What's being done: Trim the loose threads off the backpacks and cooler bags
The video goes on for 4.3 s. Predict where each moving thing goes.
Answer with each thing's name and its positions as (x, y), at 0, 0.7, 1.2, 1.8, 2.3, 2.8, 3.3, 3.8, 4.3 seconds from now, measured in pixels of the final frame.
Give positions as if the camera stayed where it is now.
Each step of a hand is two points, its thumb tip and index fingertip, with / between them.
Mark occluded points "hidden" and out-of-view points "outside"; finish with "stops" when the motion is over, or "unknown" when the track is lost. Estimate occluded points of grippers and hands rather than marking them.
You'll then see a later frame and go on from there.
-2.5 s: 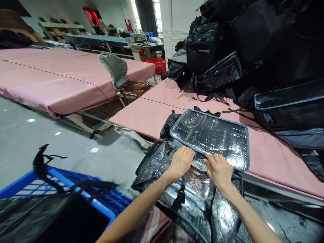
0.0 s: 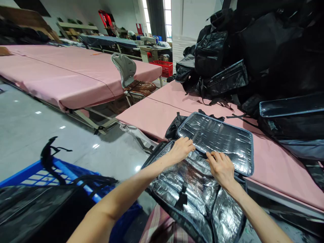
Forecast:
small black thread snips: (204, 155) (198, 152) (199, 152) (227, 165) (215, 160) (213, 161) (216, 165) (218, 164) (220, 165)
left hand: (193, 148)/(193, 150) (192, 148)/(193, 150) (191, 148)/(192, 149) (208, 158)/(206, 158) (206, 156)/(205, 158) (206, 157)/(206, 159) (206, 155)/(205, 158) (213, 163)/(210, 159) (208, 164)/(210, 165)
right hand: (208, 158)/(207, 153) (203, 154)/(201, 150) (203, 152)/(203, 151) (227, 169)/(228, 162) (222, 163)/(218, 159) (217, 162)/(216, 160) (222, 165)/(219, 163) (227, 166)/(223, 162) (228, 168)/(223, 163)

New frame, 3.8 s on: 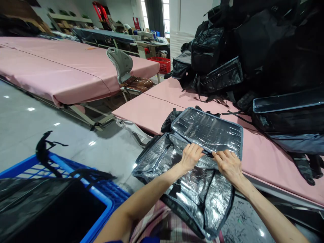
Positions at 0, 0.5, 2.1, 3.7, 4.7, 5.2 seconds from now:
black camouflage cooler bag with silver lining: (191, 167) (192, 167) (194, 160) stops
small black thread snips: (209, 155) (210, 156) (193, 180) (186, 191) (177, 188) (179, 189)
left hand: (204, 154)/(202, 150) (199, 155)/(202, 156) (177, 199)/(178, 197) (172, 200)/(174, 199) (172, 183)/(174, 190) (177, 190)/(177, 194)
right hand: (216, 156)/(213, 153) (217, 158)/(213, 154) (188, 183)/(190, 176) (182, 193)/(182, 190) (173, 191)/(172, 187) (175, 192)/(175, 194)

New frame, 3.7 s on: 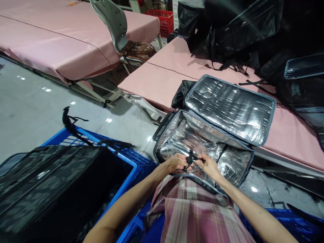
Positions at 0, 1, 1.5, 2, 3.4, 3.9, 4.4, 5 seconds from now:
black camouflage cooler bag with silver lining: (211, 134) (210, 133) (210, 133) (210, 133) (216, 125) (232, 113) (238, 113) (251, 107)
small black thread snips: (200, 159) (192, 156) (194, 157) (195, 157) (304, 127) (296, 123) (297, 115) outside
left hand: (189, 165)/(191, 165) (187, 152)/(189, 158) (192, 158)/(192, 161) unknown
right hand: (198, 161)/(197, 159) (189, 159)/(187, 156) (190, 159)/(191, 161) (192, 157)/(193, 162) (290, 124)/(285, 128) (284, 119)/(284, 120) (280, 112)/(285, 112) unknown

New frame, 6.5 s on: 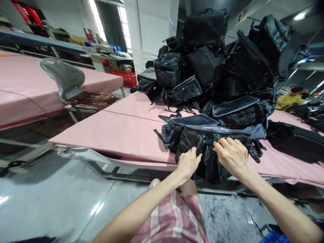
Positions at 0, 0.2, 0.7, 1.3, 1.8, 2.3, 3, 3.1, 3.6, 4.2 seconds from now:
black camouflage cooler bag with silver lining: (207, 147) (206, 147) (205, 145) (202, 141) (203, 141) (204, 140) (203, 140) (204, 140) (205, 141) (212, 139)
small black thread snips: (212, 145) (211, 144) (208, 145) (203, 148) (203, 151) (196, 155) (194, 155) (194, 155) (196, 155) (216, 148)
left hand: (200, 155)/(196, 154) (199, 155)/(196, 154) (196, 152)/(198, 145) (192, 154)/(194, 151) (194, 155)/(196, 154) (190, 156)/(192, 157) (190, 156)/(192, 158) (189, 156)/(191, 157) (187, 166)/(186, 159) (203, 146)/(198, 148)
right hand: (219, 146)/(219, 150) (218, 145)/(218, 149) (212, 146)/(211, 143) (206, 149)/(205, 146) (208, 151)/(205, 148) (201, 156)/(199, 154) (199, 155)/(198, 156) (200, 155)/(199, 157) (202, 153)/(200, 153) (220, 149)/(219, 148)

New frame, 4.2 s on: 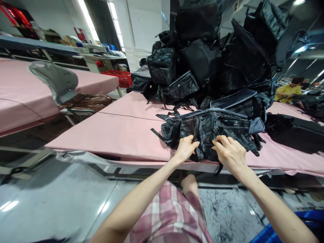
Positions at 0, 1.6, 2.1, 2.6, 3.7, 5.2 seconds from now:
black camouflage cooler bag with silver lining: (207, 135) (177, 113) (169, 115) (160, 119) (160, 119) (162, 121)
small black thread snips: (212, 144) (221, 128) (185, 131) (165, 138) (168, 139) (164, 139)
right hand: (215, 145)/(214, 144) (216, 125)/(214, 125) (186, 131)/(179, 130) (162, 137)/(161, 141) (171, 140)/(170, 136) (170, 140)/(165, 138)

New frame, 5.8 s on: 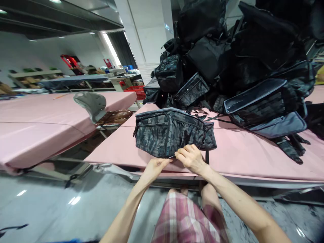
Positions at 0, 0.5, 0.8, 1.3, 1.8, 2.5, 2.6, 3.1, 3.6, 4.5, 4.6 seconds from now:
black camouflage cooler bag with silver lining: (173, 134) (173, 133) (176, 123) (167, 136) (167, 151) (169, 149) (168, 149) (167, 145) (168, 145) (174, 144) (174, 144)
small black thread snips: (173, 157) (216, 152) (221, 154) (220, 152) (220, 173) (208, 171) (210, 175) (232, 143) (239, 147) (226, 148) (224, 148)
left hand: (170, 162)/(170, 165) (154, 152)/(148, 150) (163, 134)/(160, 128) (195, 99)/(185, 105) (197, 110)/(190, 118) (197, 114)/(192, 118) (198, 114)/(192, 119) (190, 107)/(186, 112) (193, 108)/(191, 109) (215, 140)/(215, 144) (215, 140)/(216, 144)
right hand: (178, 155)/(175, 156) (211, 152)/(212, 149) (216, 155)/(220, 149) (211, 148)/(209, 141) (211, 173)/(214, 158) (212, 162)/(211, 166) (215, 165)/(212, 167) (220, 144)/(226, 151) (228, 145)/(230, 154) (224, 149)/(225, 148) (223, 149)/(223, 148)

